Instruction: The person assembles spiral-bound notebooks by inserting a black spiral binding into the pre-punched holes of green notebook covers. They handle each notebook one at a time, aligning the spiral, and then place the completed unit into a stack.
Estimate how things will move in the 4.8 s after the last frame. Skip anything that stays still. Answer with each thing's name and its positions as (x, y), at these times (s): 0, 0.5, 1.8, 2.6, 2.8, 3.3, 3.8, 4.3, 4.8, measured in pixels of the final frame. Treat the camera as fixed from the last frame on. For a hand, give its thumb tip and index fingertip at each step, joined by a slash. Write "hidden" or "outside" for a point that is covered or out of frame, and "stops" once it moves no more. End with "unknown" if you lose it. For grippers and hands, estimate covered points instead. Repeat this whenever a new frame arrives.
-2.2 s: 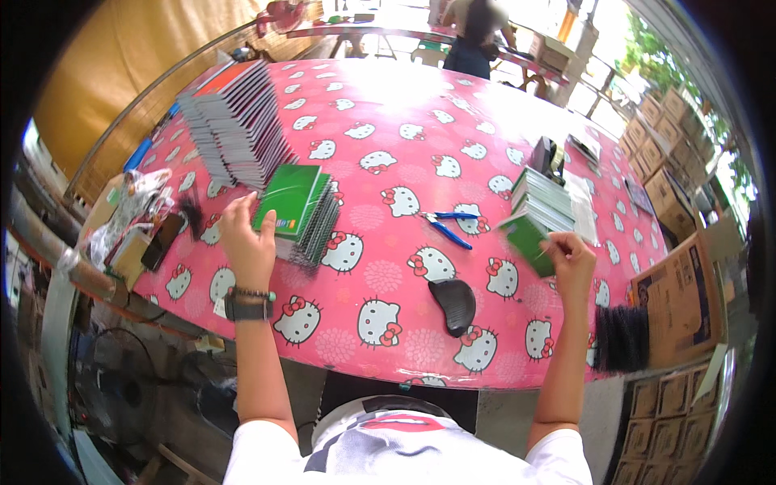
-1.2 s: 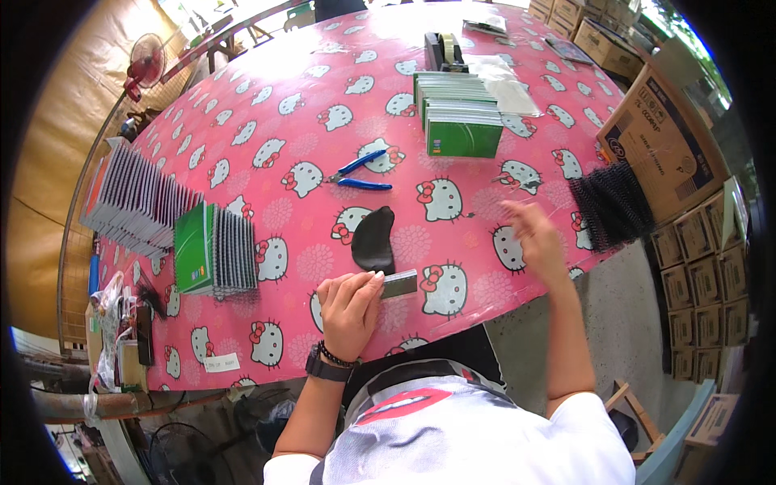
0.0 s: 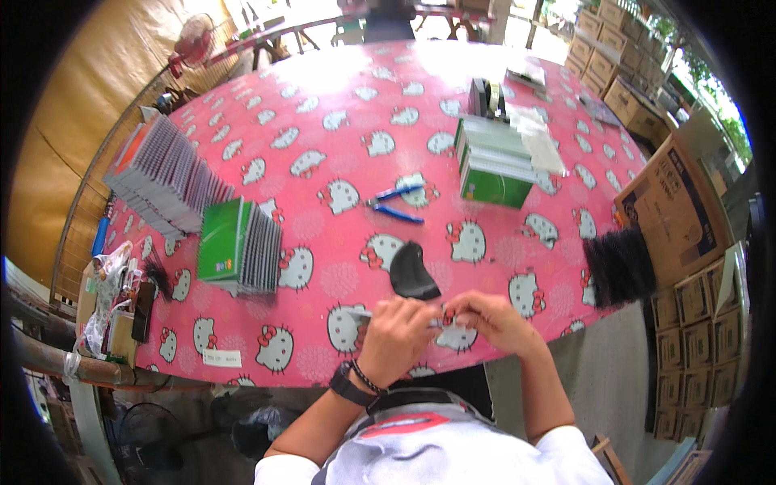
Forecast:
green notebook: (386, 319) (367, 322) (392, 329) (399, 332) (392, 328) (397, 326) (405, 325) (402, 333) (299, 327)
black curved rubber pad: (412, 272) (405, 271) (469, 312) (445, 327) (445, 317) (427, 309) (437, 286) (430, 284) (430, 284)
black spiral coil: (446, 320) (440, 345) (447, 355) (438, 351) (419, 338) (412, 332) (404, 319) (393, 320) (311, 301)
left hand: (436, 331)/(436, 312) (435, 338)/(436, 322) (416, 343)/(409, 328) (422, 336)/(411, 295) (400, 316)/(369, 279) (401, 320)/(379, 297) (405, 319)/(385, 298) (399, 313)/(393, 306) (289, 266)/(293, 263)
right hand: (456, 323)/(449, 306) (427, 290)/(427, 272) (470, 335)/(459, 311) (458, 342)/(436, 323) (463, 336)/(438, 320) (436, 317)/(420, 304) (432, 294)/(442, 257) (402, 316)/(411, 300) (397, 304)/(407, 256)

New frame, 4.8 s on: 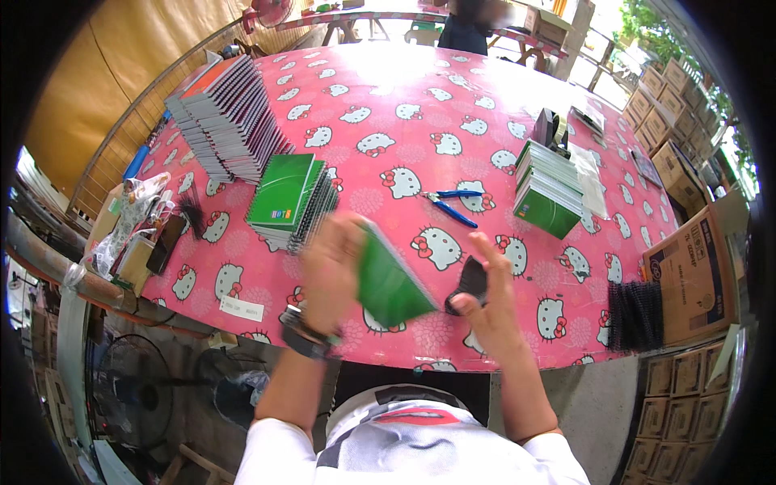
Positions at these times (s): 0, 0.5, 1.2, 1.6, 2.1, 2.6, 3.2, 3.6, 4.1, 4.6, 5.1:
green notebook: (388, 281) (287, 191) stops
green notebook: (546, 215) (546, 215) (541, 203) (448, 336) (431, 314) (429, 308) (427, 315) stops
black spiral coil: (400, 261) (308, 196) hidden hidden hidden hidden hidden hidden hidden hidden hidden
bunch of black spiral coils: (635, 315) (635, 315) (635, 315) (635, 315) (638, 310) (631, 303) (629, 302) (623, 301) stops
left hand: (357, 230)/(358, 230) (311, 150)/(293, 125) (316, 186)/(299, 139) (447, 340)/(469, 303) (409, 316)/(435, 306) (409, 308)/(433, 298) (407, 318)/(432, 308) (406, 320)/(433, 309) (407, 322)/(433, 310) (423, 323)/(439, 310) (428, 324)/(442, 311)
right hand: (449, 292)/(468, 251) (481, 292)/(492, 267) (549, 199)/(554, 191) (433, 329)/(430, 316) (600, 315)/(644, 290) (605, 289)/(615, 277) (576, 305)/(605, 289) (574, 304)/(581, 296) (586, 306)/(598, 293) (567, 296)/(576, 292) (564, 286)/(574, 283)

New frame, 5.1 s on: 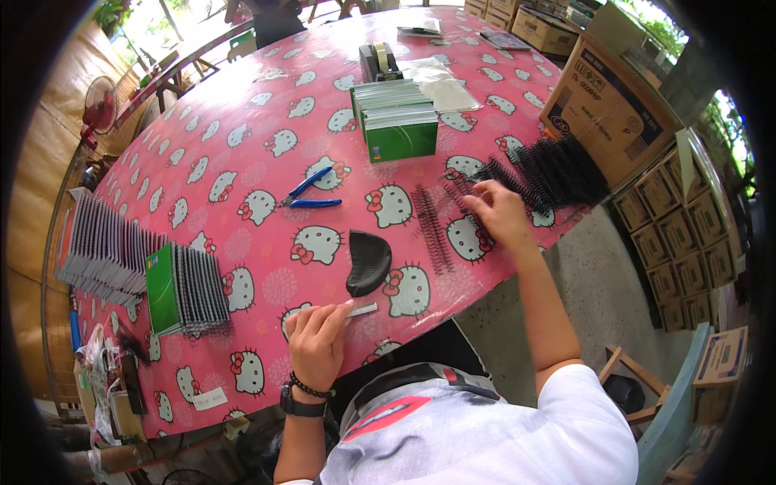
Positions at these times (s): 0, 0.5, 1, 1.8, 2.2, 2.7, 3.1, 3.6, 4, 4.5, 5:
green notebook: (342, 315) (341, 315) (339, 313) (338, 315) (343, 318) (326, 320) (334, 323) (335, 321) (323, 318) (336, 312) (347, 313)
black curved rubber pad: (367, 262) (367, 262) (367, 262) (367, 262) (367, 262) (370, 262) (382, 262) (375, 295) (381, 302) (373, 294) (339, 286)
black spiral coil: (426, 230) (426, 230) (411, 280) (404, 290) (401, 300) (389, 311) (399, 314) (388, 314) (370, 314) (376, 306) (377, 298)
left hand: (345, 321)/(347, 303) (347, 320)/(349, 303) (351, 315)/(347, 302) (350, 316)/(349, 303) (364, 318)/(356, 300) (377, 318)/(371, 308) (373, 323)/(356, 311) (367, 326)/(348, 305) (352, 319)/(285, 292) (346, 316)/(314, 303) (352, 315)/(318, 301)
right hand: (467, 198)/(477, 188) (441, 167)/(440, 168) (396, 292)/(385, 283) (390, 294)/(376, 292) (392, 307)/(364, 283) (381, 285)/(362, 244) (391, 273)/(382, 257) (392, 289)/(383, 285) (385, 293)/(374, 293) (379, 283)/(372, 285) (354, 281)/(352, 277)

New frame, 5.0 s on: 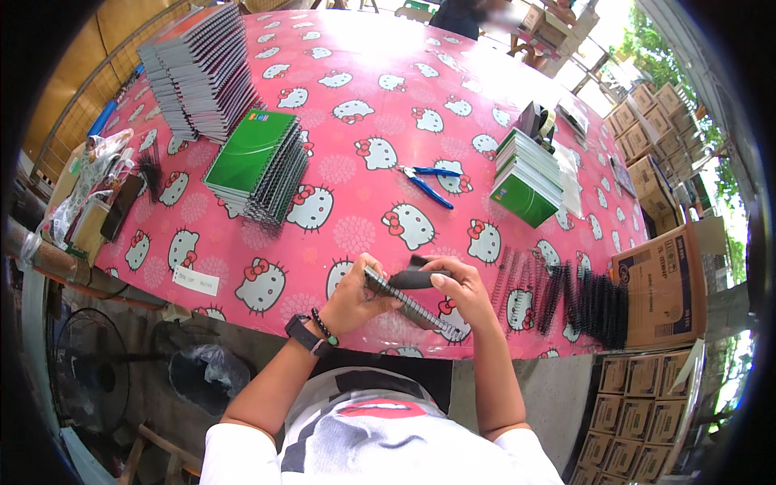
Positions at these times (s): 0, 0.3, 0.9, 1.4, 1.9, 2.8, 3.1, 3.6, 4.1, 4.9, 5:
green notebook: (403, 301) (408, 299) (408, 291) (402, 311) (231, 111) (249, 144) stops
green notebook: (524, 201) (524, 201) (524, 201) (524, 201) (524, 201) (518, 191) (372, 298) (396, 301) (382, 291) stops
black curved rubber pad: (416, 275) (433, 255) (434, 262) stops
black spiral coil: (413, 303) (412, 294) (419, 289) (398, 293) (266, 116) hidden hidden hidden hidden hidden hidden
black spiral coil: hidden hidden hidden hidden hidden hidden (508, 285) (508, 285) (508, 265) (464, 303) (461, 305)
left hand: (400, 305)/(380, 272) (401, 299)/(383, 271) (404, 291)/(396, 278) (401, 299)/(393, 286) (199, 141)/(190, 124) (294, 189)/(277, 147) (368, 302)/(370, 269) (385, 308)/(403, 292) (392, 304)/(407, 295) stops
right hand: (438, 282)/(426, 275) (432, 271)/(442, 248) (405, 297)/(416, 276) (401, 300)/(410, 285) (452, 278)/(469, 250) (527, 187)/(528, 181) (396, 305)/(399, 294) (435, 296)/(435, 287) (495, 265)/(506, 259) (442, 310)/(446, 295) (441, 311)/(444, 297)

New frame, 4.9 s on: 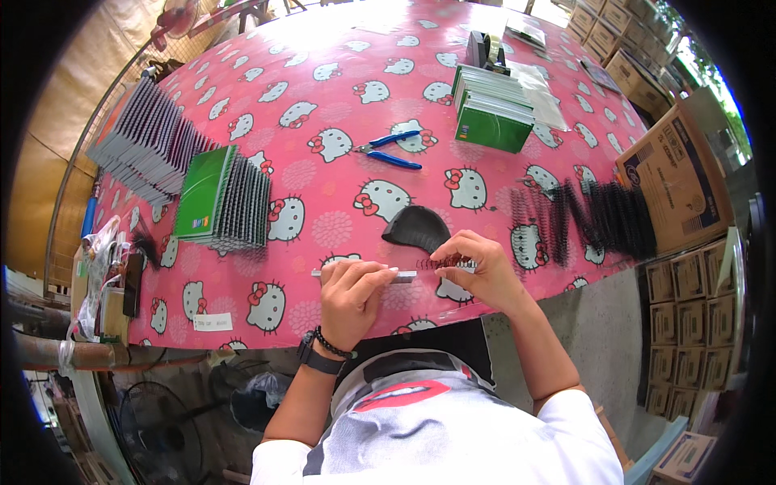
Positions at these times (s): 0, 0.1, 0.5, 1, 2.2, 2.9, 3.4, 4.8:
green notebook: (366, 275) (365, 275) (365, 281) (365, 281) (363, 282) (365, 287) (370, 279) (401, 268)
black curved rubber pad: (417, 228) (417, 228) (417, 228) (413, 232) (399, 225) (421, 281) (407, 276) (395, 237)
black spiral coil: (446, 263) (443, 266) (429, 275) (429, 283) (425, 307) (418, 309) (406, 308) (400, 266)
left hand: (383, 279)/(391, 272) (384, 280)/(391, 273) (398, 285)/(395, 269) (406, 293)/(406, 268) (407, 299)/(403, 286) (381, 298)/(369, 284) (376, 288)/(344, 253) (385, 267)/(364, 248)
right hand: (439, 274)/(436, 258) (437, 275)/(435, 261) (434, 285)/(420, 259) (422, 262)/(406, 238) (384, 249)/(411, 212) (432, 281)/(416, 273) (412, 276)/(400, 270) (409, 246)/(402, 227)

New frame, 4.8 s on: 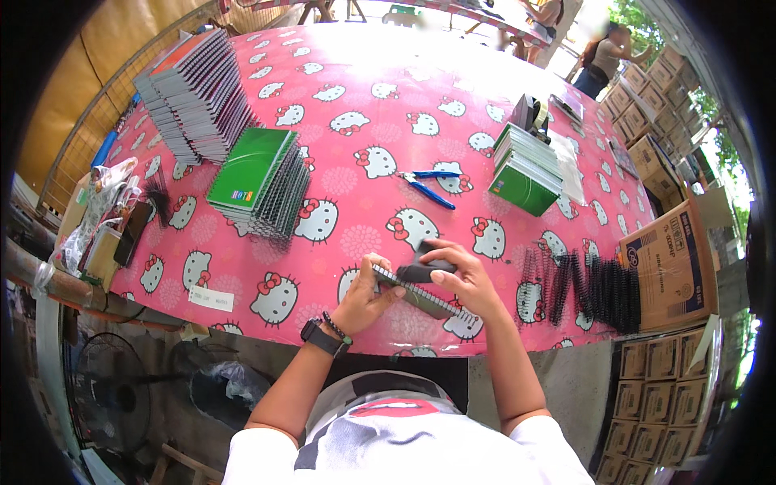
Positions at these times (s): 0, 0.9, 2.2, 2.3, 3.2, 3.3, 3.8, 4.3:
green notebook: (420, 296) (423, 300) (265, 160) (262, 162) (245, 165) stops
black curved rubber pad: (423, 266) (461, 265) stops
black spiral coil: (424, 293) (426, 287) (281, 170) (278, 172) hidden hidden hidden hidden
left hand: (400, 291)/(385, 268) (420, 292)/(411, 280) (287, 187)/(270, 121) (281, 187)/(269, 122) (389, 150)/(393, 129) (410, 158)/(415, 139) (419, 146)/(417, 134) (403, 150)/(401, 138)
right hand: (433, 277)/(428, 259) (421, 294)/(432, 281) (441, 291)/(442, 280) (434, 294)/(435, 282) (388, 255)/(397, 231) (376, 260)/(391, 242) (381, 291)/(393, 275) (393, 288)/(406, 271)

